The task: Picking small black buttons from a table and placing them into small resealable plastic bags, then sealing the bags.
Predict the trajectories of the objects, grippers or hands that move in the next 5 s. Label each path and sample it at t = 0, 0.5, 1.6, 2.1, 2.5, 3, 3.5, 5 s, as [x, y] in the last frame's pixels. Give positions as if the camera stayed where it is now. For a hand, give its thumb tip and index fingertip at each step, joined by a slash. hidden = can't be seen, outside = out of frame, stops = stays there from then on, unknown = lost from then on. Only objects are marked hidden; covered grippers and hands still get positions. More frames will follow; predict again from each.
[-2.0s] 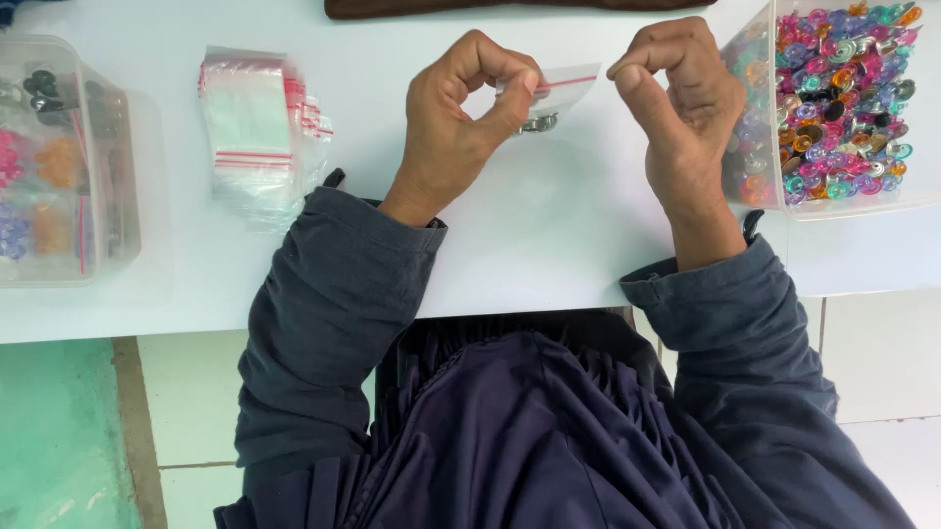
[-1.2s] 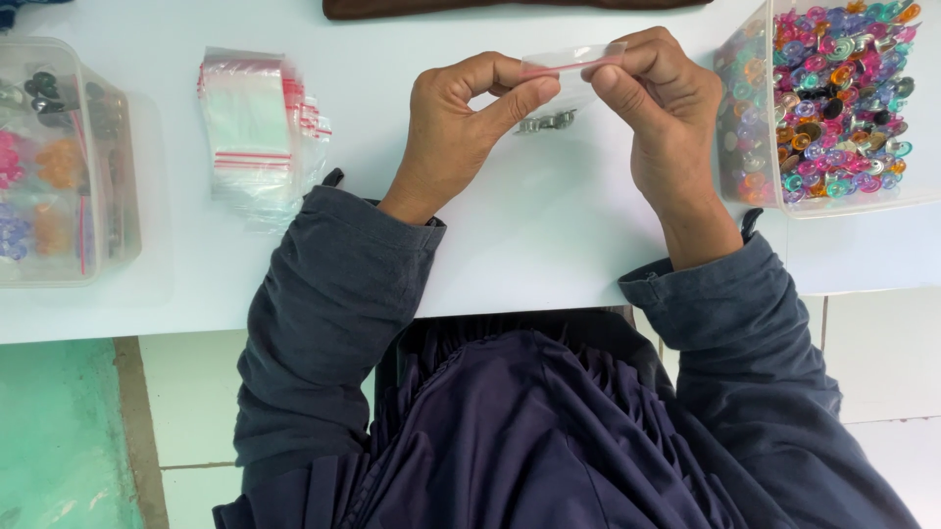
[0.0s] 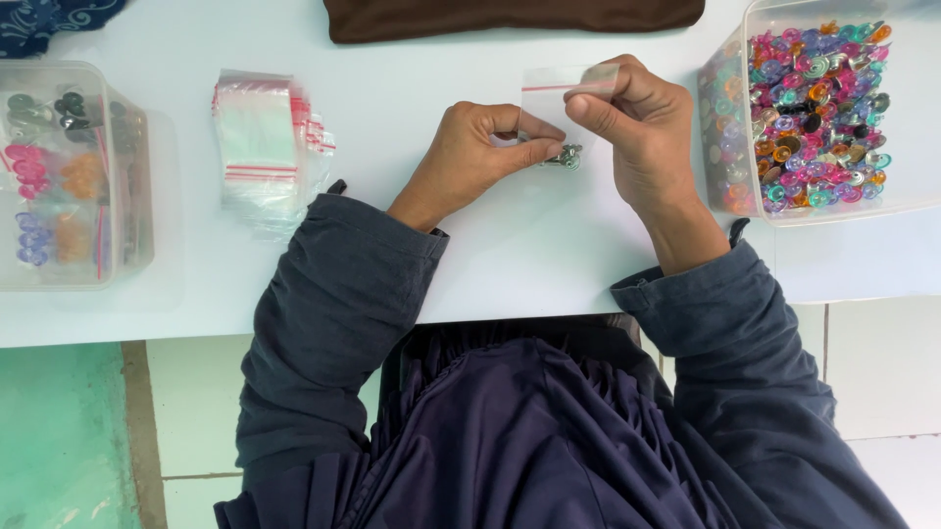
small zip bag of silver buttons: [563, 116] [567, 126] [293, 303] outside [55, 142] [74, 147] outside hidden
heap of mixed colourful buttons: [813, 118] [813, 118] [813, 118] [813, 118] [813, 118] [813, 118] [813, 118] [818, 136]
left hand: [559, 148]/[561, 143] [556, 158]/[558, 156] [296, 260]/[295, 213] [3, 136]/outside [45, 113]/[15, 65] [66, 130]/[49, 105] [144, 118]/[137, 95] [769, 139]/[795, 75]
right hand: [571, 103]/[579, 98] [567, 103]/[576, 100] [386, 257]/[372, 249] [72, 164]/[51, 161] [82, 115]/[64, 107] [100, 126]/[112, 122] [208, 133]/[183, 111] [838, 138]/[842, 55]

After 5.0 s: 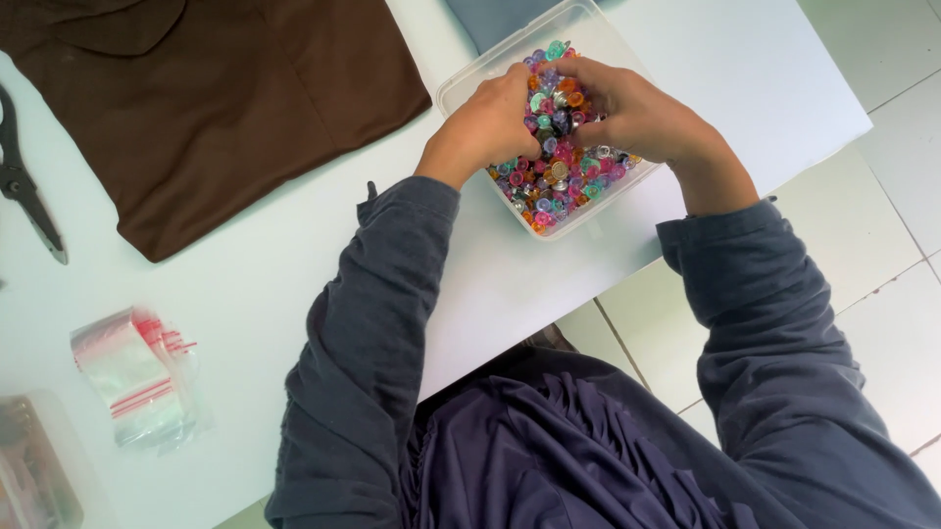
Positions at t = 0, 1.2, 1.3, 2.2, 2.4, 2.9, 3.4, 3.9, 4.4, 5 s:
small black button: hidden hidden hidden hidden hidden hidden hidden [545, 119] [370, 222] [364, 240]
left hand: [536, 154]/[528, 97] [509, 116]/[528, 71] [504, 117]/[522, 82] [567, 153]/[549, 69] [560, 154]/[574, 62] [530, 110]/[565, 98] [561, 150]/[557, 154] [542, 118]/[548, 122] [361, 223]/[342, 167] [354, 244]/[344, 200]
right hand: [571, 137]/[536, 77] [592, 110]/[568, 83] [580, 105]/[569, 90] [609, 127]/[555, 78] [629, 109]/[578, 58] [626, 131]/[555, 86] [576, 160]/[572, 148] [535, 125]/[552, 120] [368, 231]/[348, 214] [370, 251]/[365, 237]

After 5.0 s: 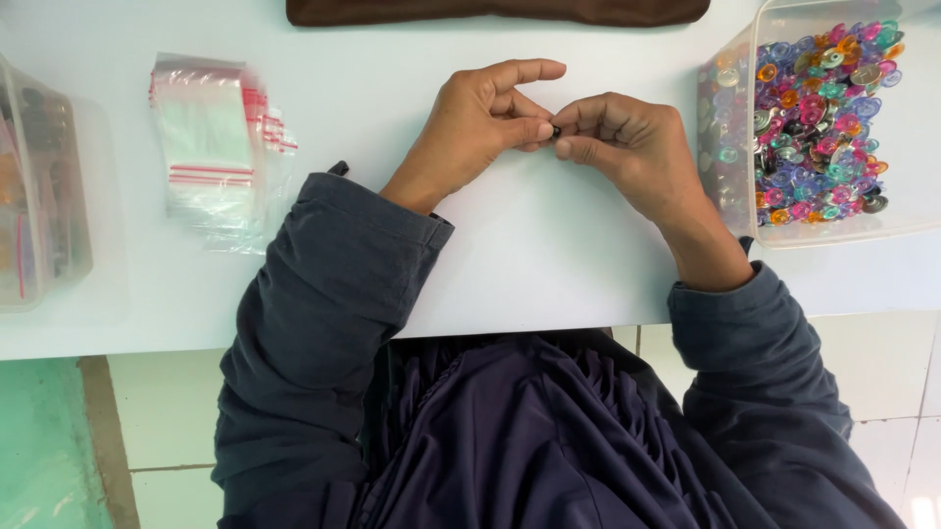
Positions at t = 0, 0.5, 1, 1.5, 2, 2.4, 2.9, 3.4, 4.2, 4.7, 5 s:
small black button: hidden hidden hidden hidden hidden [859, 107] [897, 95] [889, 103] [835, 88] [639, 122] [563, 135]
left hand: [549, 129]/[562, 71] [541, 139]/[565, 85] [533, 131]/[558, 91] [649, 103]/[681, 85] [770, 121]/[775, 126] [838, 89]/[850, 100] [879, 113]/[887, 97] [869, 129]/outside [812, 95]/[813, 78] [541, 146]/[552, 108] [540, 142]/[548, 120]
right hand: [555, 146]/[557, 128] [558, 140]/[550, 132] [558, 137]/[542, 122] [698, 141]/[697, 126] [815, 146]/[813, 130] [858, 119]/[872, 107] [891, 106]/[918, 82] [877, 109]/[924, 62] [838, 82]/[884, 51] [567, 131]/[565, 95] [567, 147]/[560, 88]

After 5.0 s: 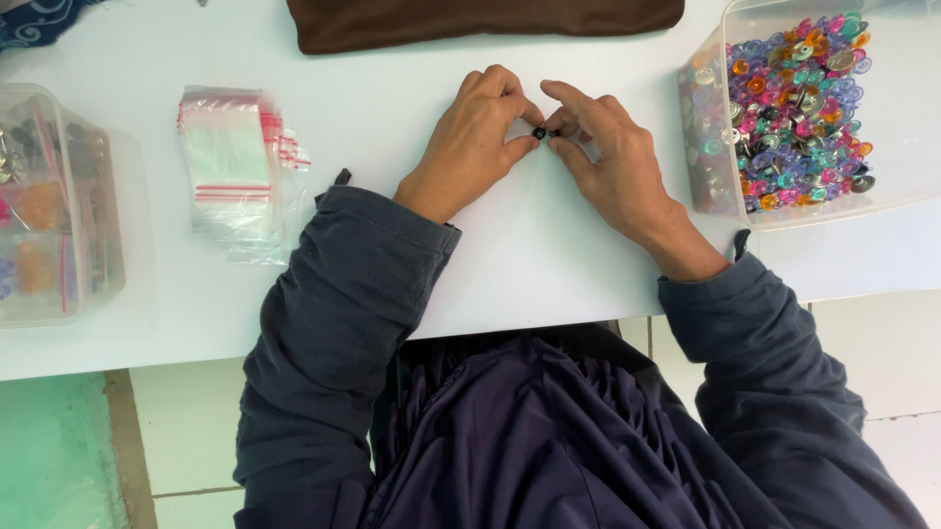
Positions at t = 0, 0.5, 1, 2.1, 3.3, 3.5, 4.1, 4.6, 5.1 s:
small black button: hidden hidden hidden [840, 89] [832, 56] [750, 47] [534, 109] [528, 119] [525, 112]
left hand: [533, 143]/[539, 122] [528, 131]/[540, 104] [775, 93]/[787, 92] [801, 90]/[793, 117] [810, 70]/[793, 82] [726, 54]/[721, 69] [513, 124]/[518, 123] [513, 120]/[514, 116] [511, 126]/[514, 110]
right hand: [558, 144]/[547, 89] [571, 130]/[568, 85] [842, 94]/[827, 74] [819, 103]/[838, 92] [848, 51]/[832, 41] [738, 56]/[744, 40] [545, 113]/[528, 103] [545, 119]/[520, 110] [556, 110]/[525, 101]

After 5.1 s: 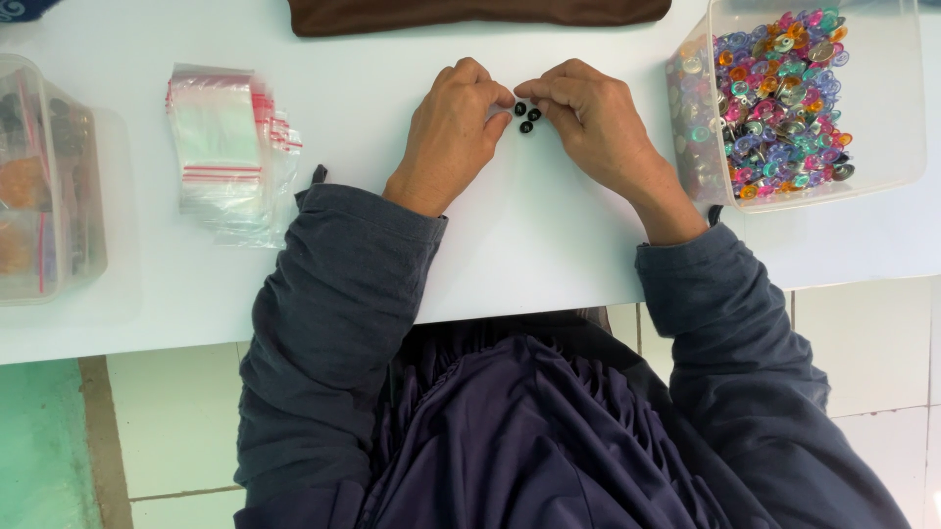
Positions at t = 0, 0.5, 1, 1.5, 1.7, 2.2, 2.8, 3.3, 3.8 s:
small black button: hidden hidden hidden hidden hidden hidden [807, 59] [854, 67] [834, 85]
left hand: [504, 117]/[507, 102] [713, 102]/[725, 94] [716, 148]/[730, 101] [782, 77]/[822, 61] [775, 64]/[823, 57] [767, 64]/[804, 66] [782, 64]/[802, 63] [839, 98]/[825, 88] [833, 78]/[851, 68]
right hand: [548, 100]/[518, 91] [846, 67]/[806, 50] [775, 156]/[789, 86] [849, 70]/[846, 35] [858, 64]/[844, 40] [807, 101]/[808, 61] [815, 87]/[803, 60] [850, 66]/outside [834, 94]/outside

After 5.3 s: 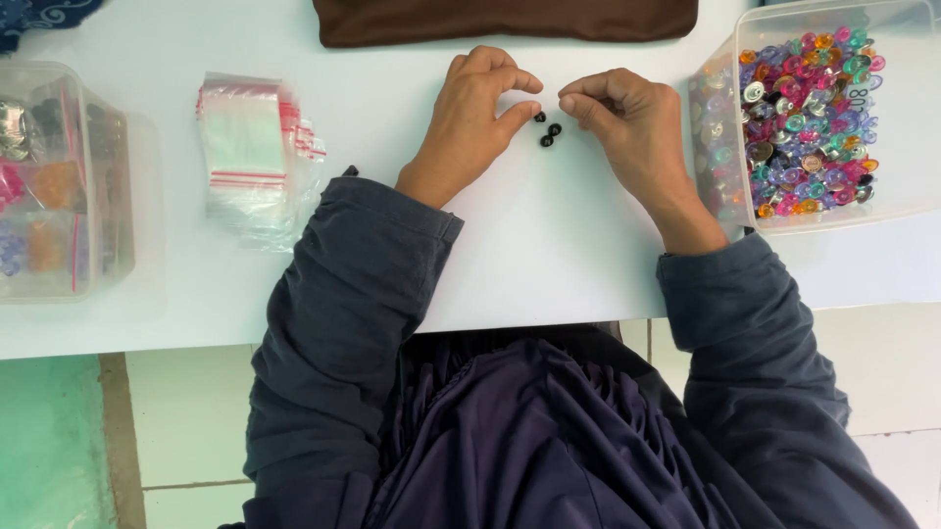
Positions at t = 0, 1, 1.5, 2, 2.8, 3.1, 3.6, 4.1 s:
heap of mixed colourful buttons: [804, 126] [804, 126] [804, 126] [804, 126] [816, 144] [822, 109] [806, 109] [795, 111]
left hand: [537, 105]/[540, 88] [540, 129]/[543, 111] [538, 104]/[550, 92] [766, 149]/[794, 140] [807, 133]/[840, 89] [735, 187]/[743, 195] [735, 132]/[752, 143] [708, 170]/[719, 186]
right hand: [565, 100]/[567, 103] [565, 102]/[550, 96] [586, 102]/[577, 82] [858, 149]/[853, 121] [873, 121]/[883, 55] [919, 219]/[814, 207] [899, 161]/[823, 112] [804, 217]/[778, 154]

